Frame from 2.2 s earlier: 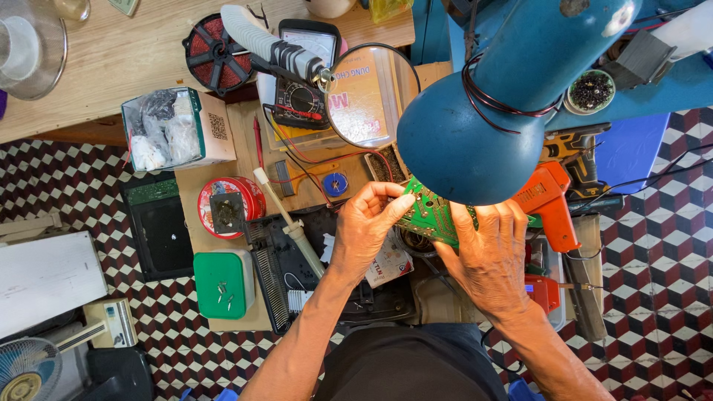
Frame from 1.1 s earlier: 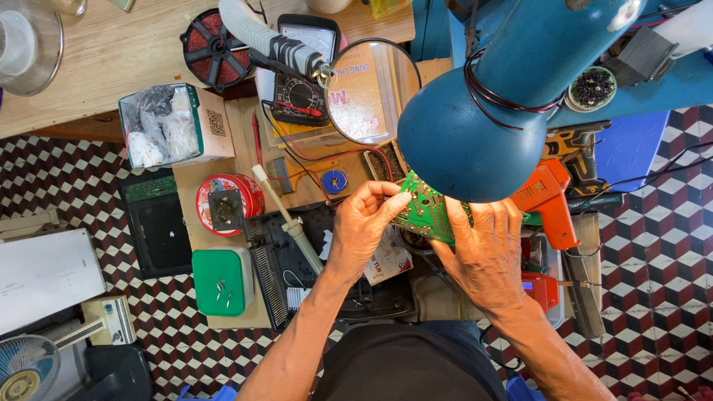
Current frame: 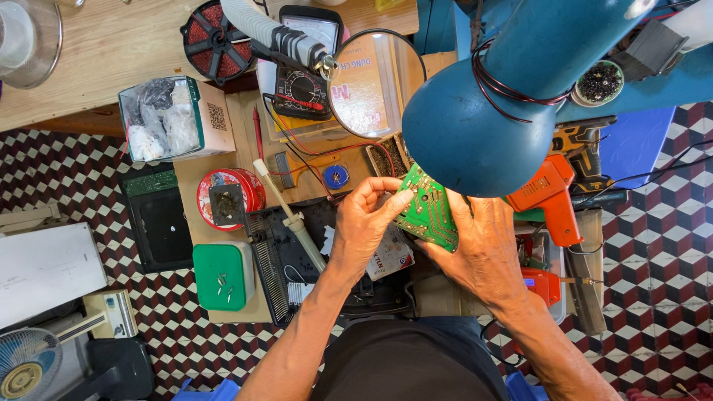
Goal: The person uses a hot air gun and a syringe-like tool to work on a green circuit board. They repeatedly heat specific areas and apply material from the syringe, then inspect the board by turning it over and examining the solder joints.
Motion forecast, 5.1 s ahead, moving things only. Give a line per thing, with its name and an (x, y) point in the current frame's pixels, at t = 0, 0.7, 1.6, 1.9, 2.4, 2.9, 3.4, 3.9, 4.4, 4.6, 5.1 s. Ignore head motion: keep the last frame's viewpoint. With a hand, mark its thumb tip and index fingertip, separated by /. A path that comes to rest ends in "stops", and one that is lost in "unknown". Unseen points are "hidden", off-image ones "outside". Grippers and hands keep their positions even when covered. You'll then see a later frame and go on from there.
green circuit board: (440, 212) (440, 214) (441, 213) (441, 214) (439, 224) (437, 225) (437, 224) (436, 222) (436, 232) (442, 235) (445, 241)
left hand: (406, 196)/(405, 188) (407, 194)/(413, 180) (408, 198)/(414, 183) (408, 199)/(416, 179) (390, 195)/(412, 199) (391, 201)/(414, 204) (392, 202)/(411, 206) (394, 197)/(410, 190) (405, 200)/(410, 183) (406, 205)/(402, 178) (411, 205)/(410, 188)
right hand: (426, 245)/(446, 184) (424, 243)/(450, 182) (428, 243)/(445, 190) (427, 245)/(445, 190) (439, 256)/(440, 194) (438, 259)/(437, 195) (437, 259)/(436, 195) (437, 258)/(439, 192) (440, 254)/(431, 209) (454, 233)/(419, 225) (458, 232)/(423, 228)

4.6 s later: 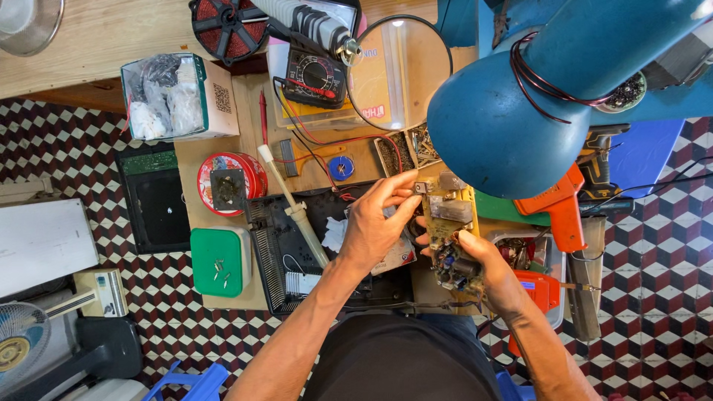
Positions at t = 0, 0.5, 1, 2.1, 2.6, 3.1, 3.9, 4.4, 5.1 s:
green circuit board: (452, 234) (455, 240) (458, 242) (441, 225) (440, 225) (446, 224) (449, 220) (431, 243) (429, 243)
left hand: (418, 201)/(416, 174) (423, 202)/(424, 185) (416, 207)/(426, 192) (401, 189)/(422, 184) (401, 192)/(422, 187) (407, 202)/(426, 190) (427, 199)/(444, 186) (430, 194)/(444, 181) (432, 192)/(444, 184)
right hand: (465, 232)/(428, 223) (469, 232)/(432, 226) (472, 231)/(433, 224) (440, 262)/(454, 198) (442, 258)/(452, 198) (444, 254)/(450, 200) (417, 241)/(468, 194) (476, 191)/(470, 181) (472, 195)/(461, 189)

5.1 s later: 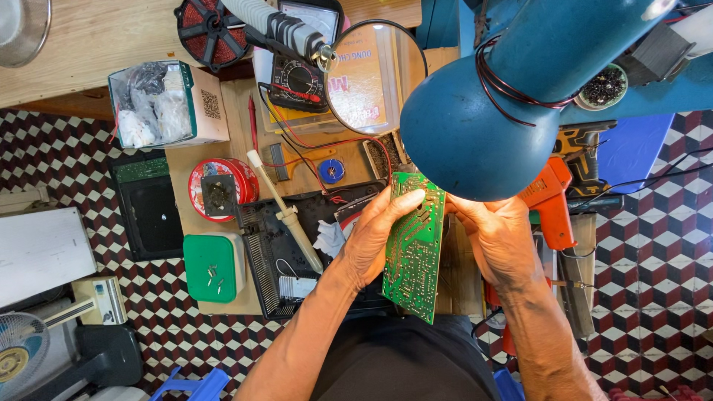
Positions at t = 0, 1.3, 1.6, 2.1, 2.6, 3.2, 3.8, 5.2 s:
green circuit board: (414, 245) (413, 240) (411, 245) (408, 247) (408, 246) (402, 251) (399, 252) (404, 214)
left hand: (415, 193)/(428, 185) (418, 196)/(426, 191) (412, 196)/(431, 189) (408, 194)/(430, 189) (411, 195)/(429, 190) (402, 188)/(428, 191) (399, 187)/(422, 192) (357, 216)/(388, 196)
right hand: (456, 195)/(445, 189) (460, 197)/(448, 190) (450, 199)/(441, 190) (445, 198)/(435, 187) (451, 199)/(437, 193) (444, 203)/(433, 188) (437, 203)/(429, 189) (405, 247)/(428, 182)

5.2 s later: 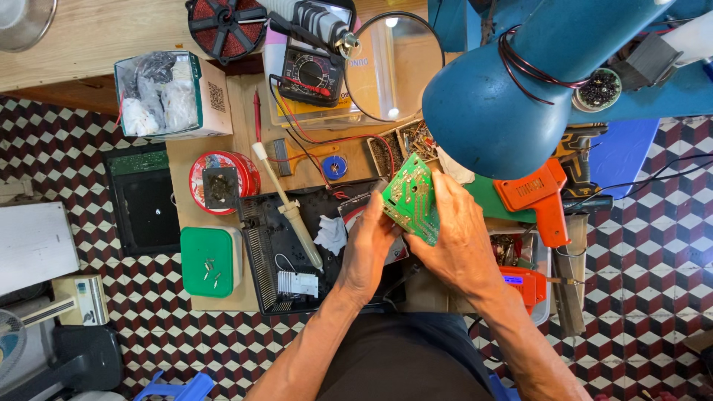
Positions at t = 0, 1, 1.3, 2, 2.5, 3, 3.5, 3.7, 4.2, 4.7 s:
green circuit board: (414, 202) (413, 212) (406, 230) (402, 231) (403, 218) (414, 215) (420, 219) (416, 222) (422, 213) (423, 218)
orange soldering gun with blue label: (519, 286) (519, 286) (519, 286) (519, 286) (519, 286) (519, 286) (523, 298) (520, 297) (520, 383) (431, 293)
left hand: (371, 200)/(398, 184) (360, 212)/(376, 200) (378, 220)/(395, 207) (382, 224)/(393, 208) (362, 217)/(375, 202) (363, 214)/(377, 201) (369, 215)/(384, 199) (365, 214)/(379, 201) (368, 206)/(383, 194) (370, 209)/(386, 197)
right hand: (413, 235)/(439, 170) (420, 234)/(387, 195) (428, 253)/(405, 199) (418, 249)/(398, 201) (426, 240)/(389, 198) (578, 308)/(597, 293) (508, 315)/(551, 307) (513, 322)/(550, 311) (437, 334)/(467, 303) (397, 287)/(405, 271)

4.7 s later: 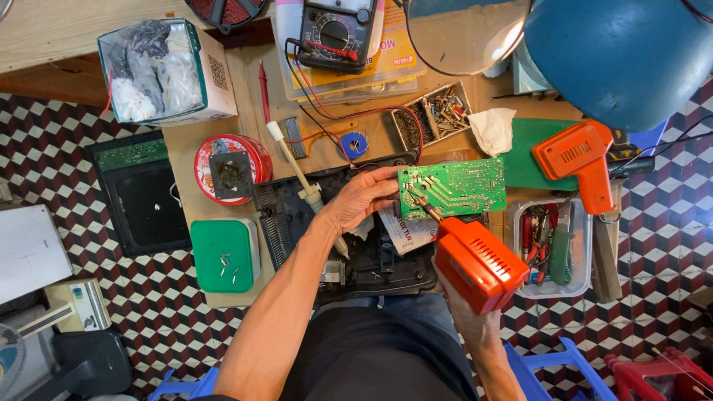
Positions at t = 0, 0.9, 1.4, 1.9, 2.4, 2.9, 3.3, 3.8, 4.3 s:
orange soldering gun with blue label: (479, 264) (478, 249) (478, 247) (479, 248) (482, 253) (480, 253) stops
right hand: (439, 261)/(445, 244) (439, 256)/(437, 259) (438, 253)/(438, 264) (440, 257)/(436, 260) (441, 268)/(434, 258) (442, 268)/(433, 256) (441, 269)/(433, 257) (440, 268)/(432, 259) (437, 261)/(438, 255)

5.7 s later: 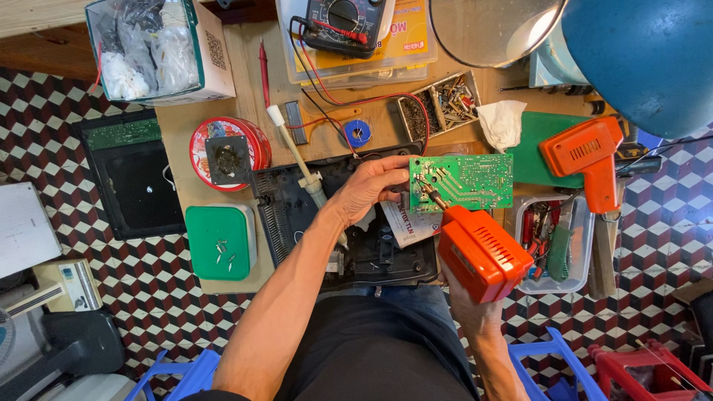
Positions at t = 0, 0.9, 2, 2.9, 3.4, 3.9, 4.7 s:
orange soldering gun with blue label: (483, 253) (483, 255) (482, 253) (482, 253) (483, 255) (504, 255) (494, 238)
right hand: (441, 251)/(450, 229) (438, 251)/(451, 228) (437, 254)/(450, 230) (440, 254)/(452, 230) (437, 259)/(455, 234) (455, 265)/(451, 248) (446, 251)/(443, 226)

